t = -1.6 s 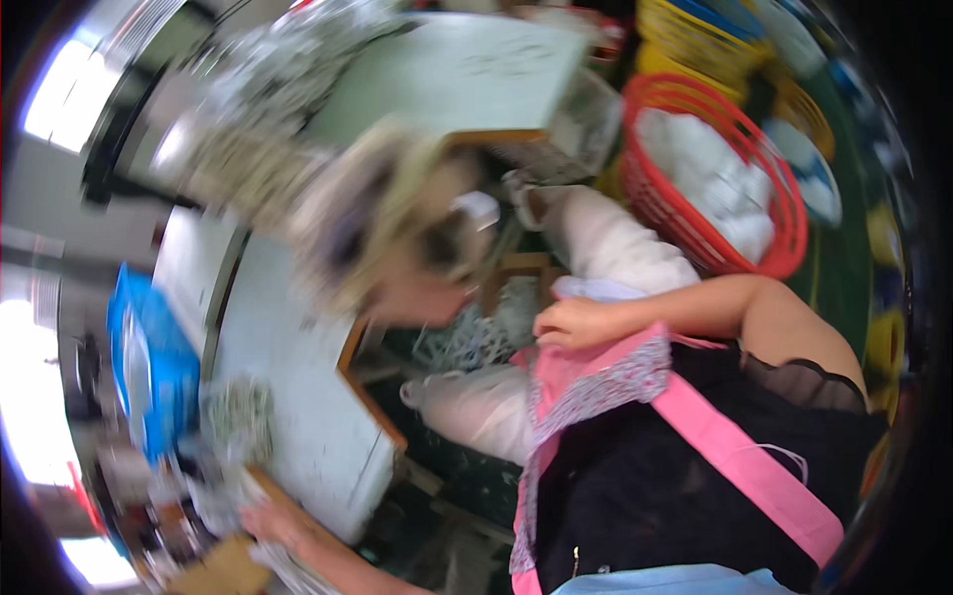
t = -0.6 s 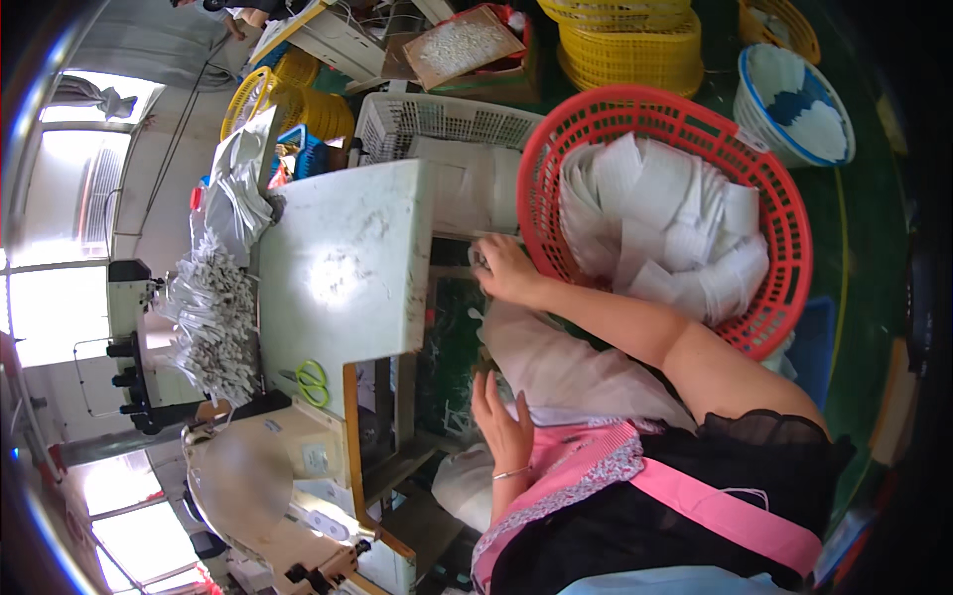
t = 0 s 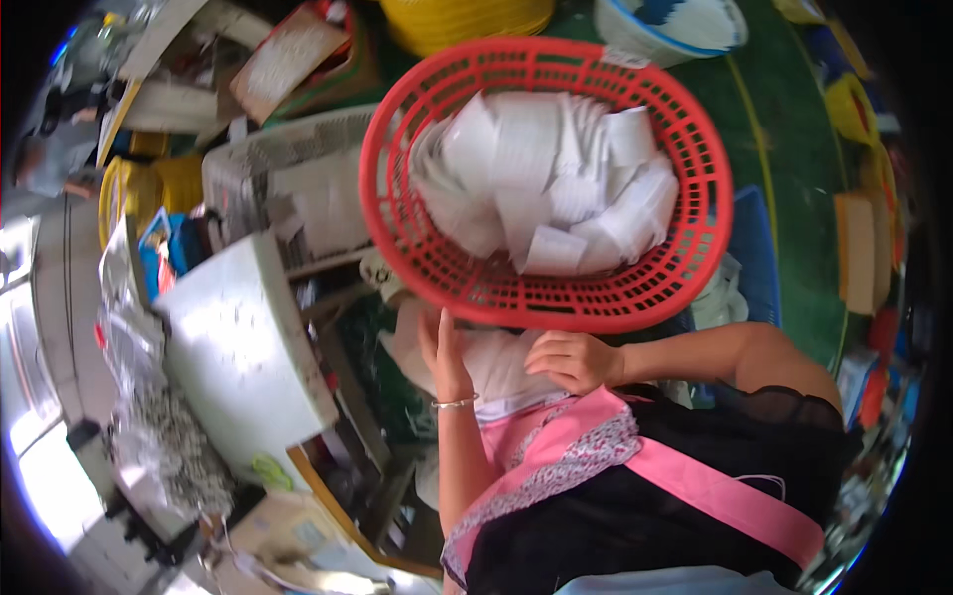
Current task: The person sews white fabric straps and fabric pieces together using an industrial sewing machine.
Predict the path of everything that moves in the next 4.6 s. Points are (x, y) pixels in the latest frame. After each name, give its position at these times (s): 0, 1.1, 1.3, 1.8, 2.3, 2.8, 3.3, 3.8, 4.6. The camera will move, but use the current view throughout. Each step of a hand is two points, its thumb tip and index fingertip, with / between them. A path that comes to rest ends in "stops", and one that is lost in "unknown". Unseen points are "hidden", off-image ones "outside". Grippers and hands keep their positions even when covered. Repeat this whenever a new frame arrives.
red basket of white fabric pieces: (545, 184) (607, 116) (579, 115) stops
round yellow basket: hidden (509, 141) (526, 197) stops
white rectangular plastic crate: (298, 193) (298, 193) (298, 193) (301, 223) (333, 233) stops
bundle of narrow white straps: (131, 327) (131, 327) (131, 327) (131, 327) (131, 327) (145, 360) (293, 444) (446, 584) outside
stack of white ribbed fabric pieces: hidden hidden hidden hidden hidden (134, 341) (248, 378) (249, 395) (252, 388)
left hand: (439, 322)/(427, 309) (366, 382)/(294, 393) (371, 387)/(292, 398) (364, 390)/(287, 402) (367, 390)/(295, 402) (370, 394)/(296, 397) (279, 422)/(274, 415) (444, 569)/(433, 555) (480, 574)/(472, 561)
right hand: (534, 368)/(522, 362) (482, 169)/(499, 158) (420, 196)/(438, 195) (416, 232)/(422, 228) (125, 290)/(129, 275) (161, 344)/(159, 333) (280, 418)/(267, 386) (283, 427)/(275, 418) (470, 564)/(465, 564)

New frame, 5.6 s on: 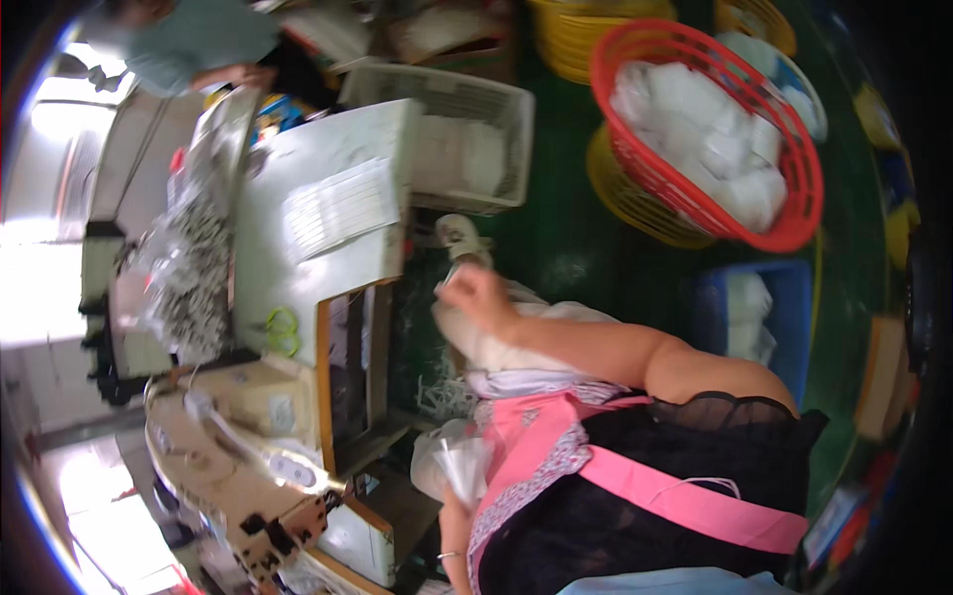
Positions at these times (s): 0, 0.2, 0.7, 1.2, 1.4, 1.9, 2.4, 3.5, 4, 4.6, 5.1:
bundle of narrow white straps: (465, 464) (366, 557) (330, 540) (333, 552) (335, 559) (317, 566) stops
white ribbed fabric piece: hidden hidden hidden (334, 200) (286, 194) (336, 244) (414, 420) (381, 464) (373, 467) (384, 471) (390, 474)
left hand: (464, 501)/(454, 492) (371, 547)/(354, 548) (351, 529)/(341, 542) (344, 528)/(330, 549) (365, 509)/(350, 514) (411, 346)/(384, 335) (400, 431)/(389, 410) (367, 484)/(370, 480) (362, 488)/(367, 482) (369, 489)/(372, 486) (373, 487)/(373, 487)
right hand: (439, 299)/(450, 305) (370, 263)/(383, 259) (268, 297)/(263, 286) (323, 218)/(315, 193) (297, 216)/(295, 199) (365, 254)/(348, 245) (378, 358)/(371, 358) (377, 465)/(369, 454) (368, 469)/(359, 459) (371, 478)/(362, 461) (369, 484)/(364, 471)

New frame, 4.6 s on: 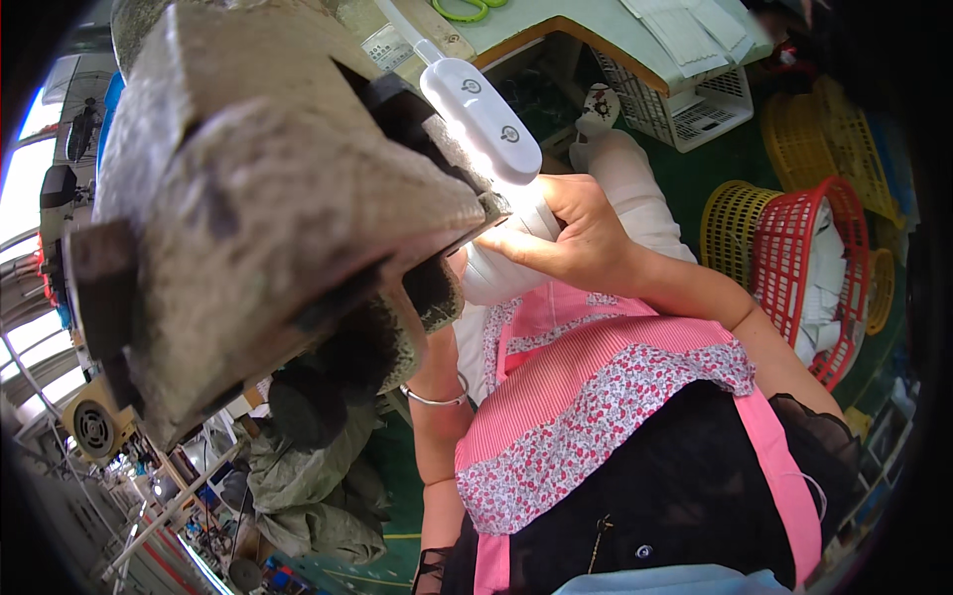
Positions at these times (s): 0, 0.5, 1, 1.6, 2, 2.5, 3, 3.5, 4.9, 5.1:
white ribbed fabric piece: (503, 250) (485, 258) (479, 270) (475, 270) (466, 273) (475, 275) (478, 279) (498, 274) (536, 202) (525, 203)
left hand: (435, 256)/(437, 255) (415, 255)/(410, 254) (412, 252)/(415, 246) (414, 250)/(414, 241) (413, 254)/(410, 244) (421, 247)/(416, 236) (421, 248)/(419, 239) (439, 247)/(443, 250) (390, 249)/(391, 246) (364, 258)/(363, 253)
right hand: (492, 247)/(489, 211) (470, 252)/(470, 226) (461, 255)/(466, 222) (462, 250)/(511, 233) (468, 253)/(478, 240) (463, 248)/(490, 234) (457, 250)/(488, 233) (479, 248)/(492, 228) (607, 152)/(592, 125) (588, 177)/(579, 147)

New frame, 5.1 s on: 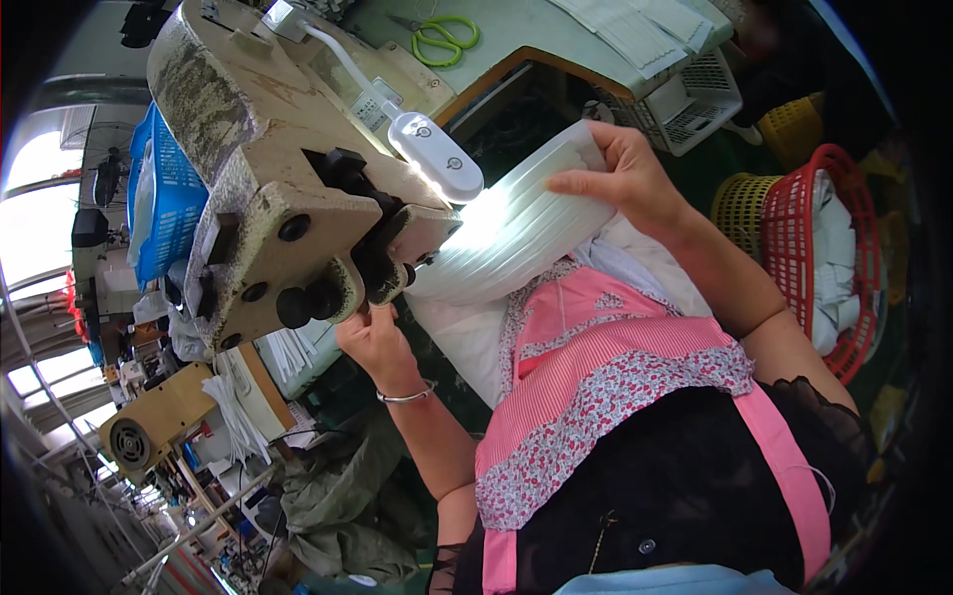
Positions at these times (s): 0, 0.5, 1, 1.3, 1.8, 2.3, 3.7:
white ribbed fabric piece: (509, 220) (473, 249) (444, 287) (458, 267) (461, 288) (467, 287) (487, 264)
left hand: (378, 281)/(378, 277) (356, 283)/(355, 278) (329, 290)/(330, 273) (360, 290)/(367, 269) (408, 281)/(412, 288) (435, 260)/(437, 255) (427, 252)/(436, 260)
right hand: (558, 189)/(549, 164) (505, 232)/(509, 214) (469, 256)/(474, 228) (467, 252)/(471, 226) (458, 255)/(480, 252) (457, 253)/(482, 237) (469, 241)/(497, 225)

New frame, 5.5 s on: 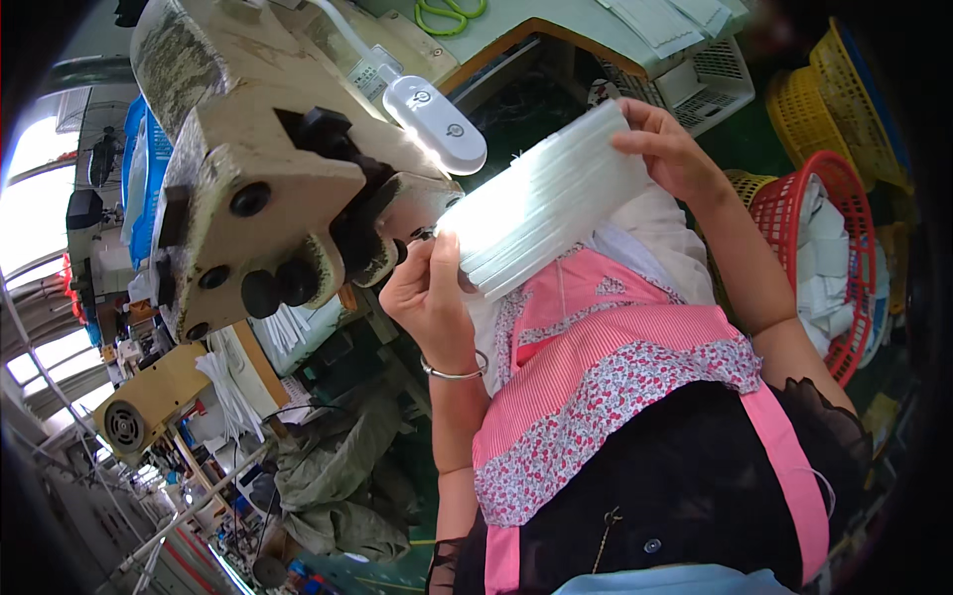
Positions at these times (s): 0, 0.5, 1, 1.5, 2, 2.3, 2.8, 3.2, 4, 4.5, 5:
white ribbed fabric piece: (542, 201) (510, 209) (496, 213) (471, 257) (439, 303) (478, 270) (558, 208) (553, 203) (531, 211) (513, 218) (487, 242)
left hand: (443, 238)/(460, 247) (402, 272)/(418, 280) (427, 249)/(426, 247) (401, 279)/(404, 287) (380, 322)/(387, 334) (421, 323)/(417, 316) (463, 245)/(472, 240) (450, 245)/(461, 246) (419, 262)/(430, 260) (385, 252)/(396, 245) (360, 269)/(371, 258)
right hand: (618, 143)/(604, 132) (576, 151)/(562, 133) (548, 172)/(539, 153) (506, 216)/(500, 204) (455, 263)/(462, 257) (527, 215)/(525, 212) (646, 145)/(635, 139) (640, 139)/(628, 131) (593, 165)/(584, 145) (567, 183)/(558, 160) (541, 221)/(526, 208)

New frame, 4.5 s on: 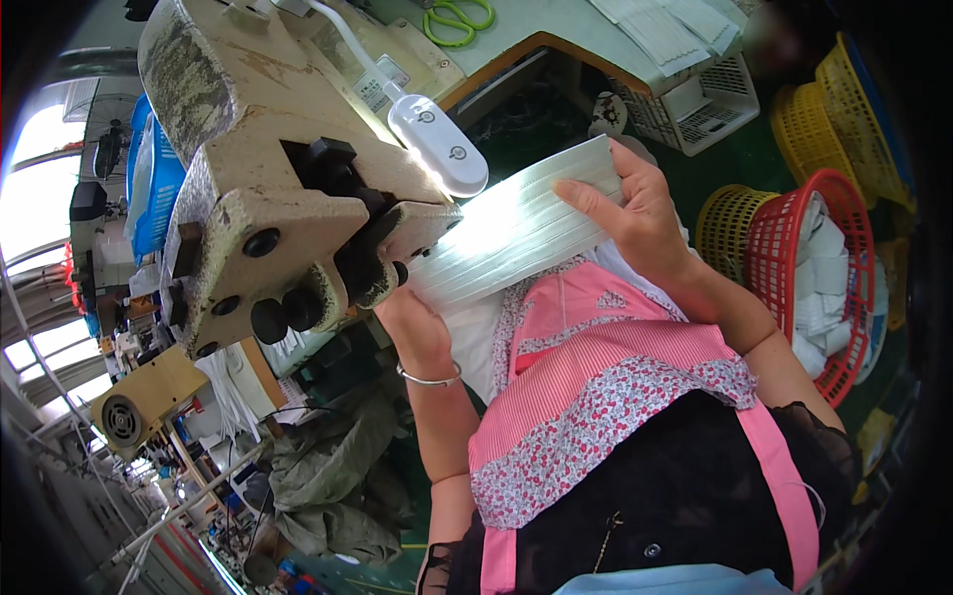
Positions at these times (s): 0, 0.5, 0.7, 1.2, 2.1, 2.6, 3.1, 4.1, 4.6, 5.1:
bundle of narrow white straps: (286, 351) (286, 351) (286, 351) (286, 351) (286, 351) (286, 351) (286, 351) (286, 351) (286, 351) (215, 361)
stack of white ribbed fabric pieces: (670, 27) (670, 27) (670, 27) (670, 27) (682, 3) outside (627, 6) hidden hidden hidden
white ribbed fabric piece: (514, 226) (488, 248) (461, 265) (424, 300) (490, 260) (506, 294) (531, 306) (521, 357) stops
left hand: (388, 256)/(398, 249) (362, 272)/(373, 262) (348, 287)/(346, 267) (332, 298)/(335, 284) (472, 296)/(465, 278) (497, 318)/(490, 307) (527, 317)/(532, 303) (257, 321)/(255, 319) (265, 305)/(261, 309) (295, 290)/(268, 292)
right hand: (568, 192)/(560, 170) (541, 230)/(526, 216) (495, 251)/(490, 242) (437, 278)/(432, 273) (634, 38)/(660, 28) (625, 1)/outside (604, 167)/(583, 126) (480, 334)/(497, 339) stops

